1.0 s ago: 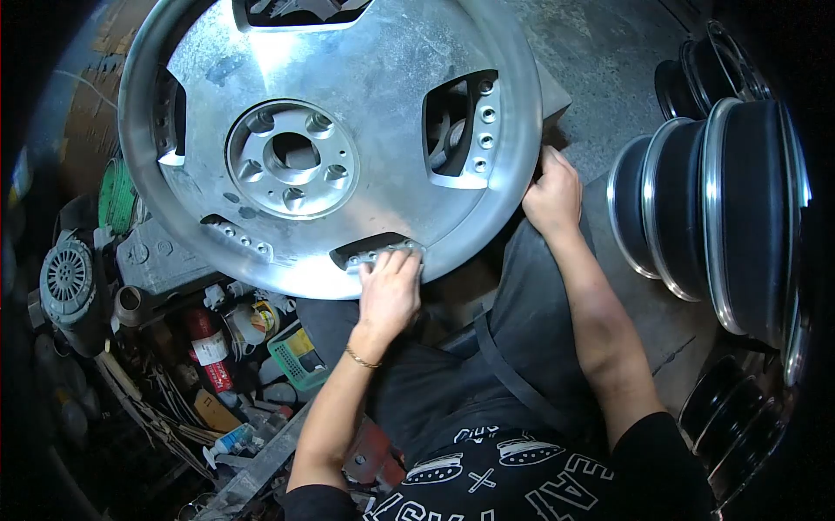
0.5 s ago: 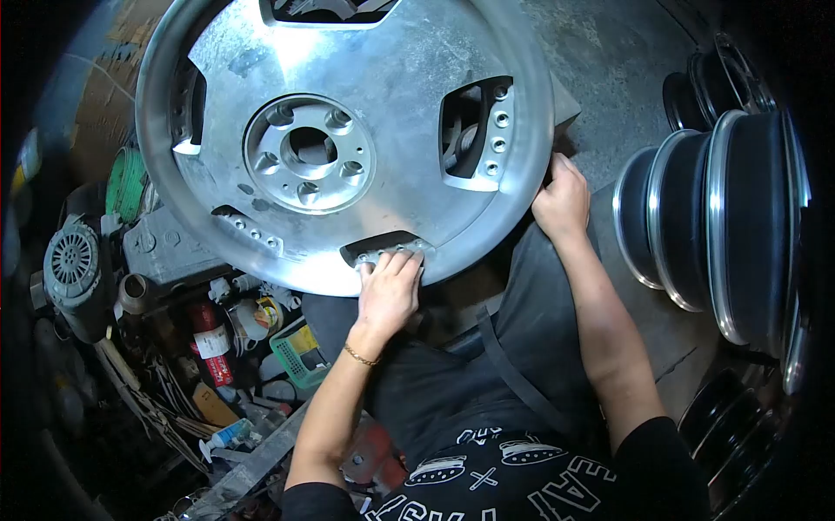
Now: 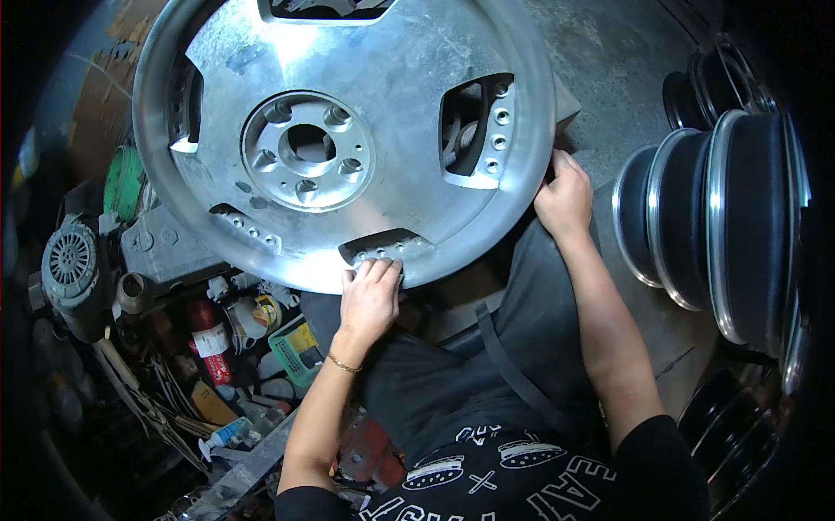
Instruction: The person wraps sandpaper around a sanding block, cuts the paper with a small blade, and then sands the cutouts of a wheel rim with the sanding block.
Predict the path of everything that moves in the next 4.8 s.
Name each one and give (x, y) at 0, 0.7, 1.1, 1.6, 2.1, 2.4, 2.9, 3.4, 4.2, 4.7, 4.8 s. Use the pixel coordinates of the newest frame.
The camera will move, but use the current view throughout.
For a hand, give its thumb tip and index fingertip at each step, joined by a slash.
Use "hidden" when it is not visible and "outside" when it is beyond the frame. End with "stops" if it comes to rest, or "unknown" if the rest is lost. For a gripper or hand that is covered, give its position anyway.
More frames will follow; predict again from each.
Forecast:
small sandpaper-wrapped sanding block: (377, 274) (375, 273) (385, 272) (404, 263) (392, 266) (383, 269) (365, 273) (389, 269) (395, 268) (377, 273) (393, 269)
left hand: (405, 280)/(404, 262) (400, 283)/(400, 262) (411, 278)/(410, 259) (424, 272)/(424, 253) (417, 273)/(418, 253) (403, 276)/(405, 256) (386, 282)/(389, 260) (403, 280)/(407, 258) (409, 280)/(413, 257) (400, 281)/(402, 259) (414, 278)/(417, 256)

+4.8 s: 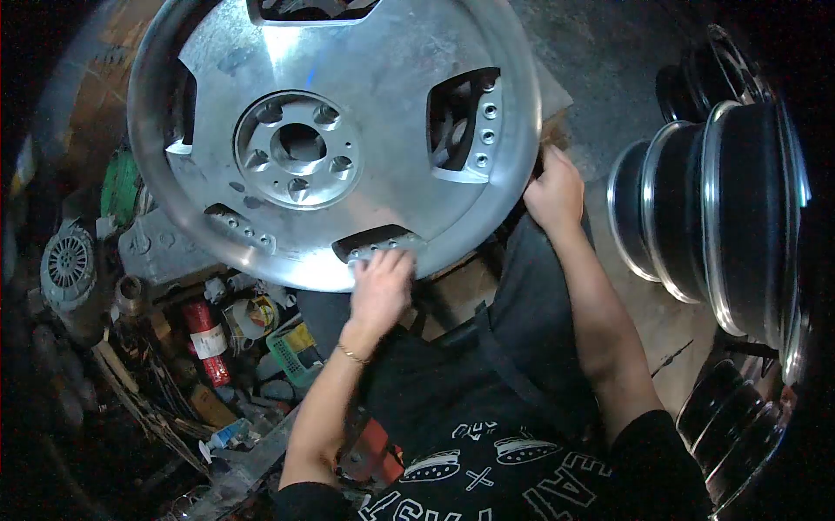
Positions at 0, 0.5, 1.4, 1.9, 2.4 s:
small sandpaper-wrapped sanding block: (386, 266) (390, 260) (359, 294) (344, 286) (362, 265)
left hand: (408, 274)/(410, 252) (408, 271)/(409, 252) (350, 301)/(347, 284) (358, 288)/(346, 274) (372, 270)/(374, 252)

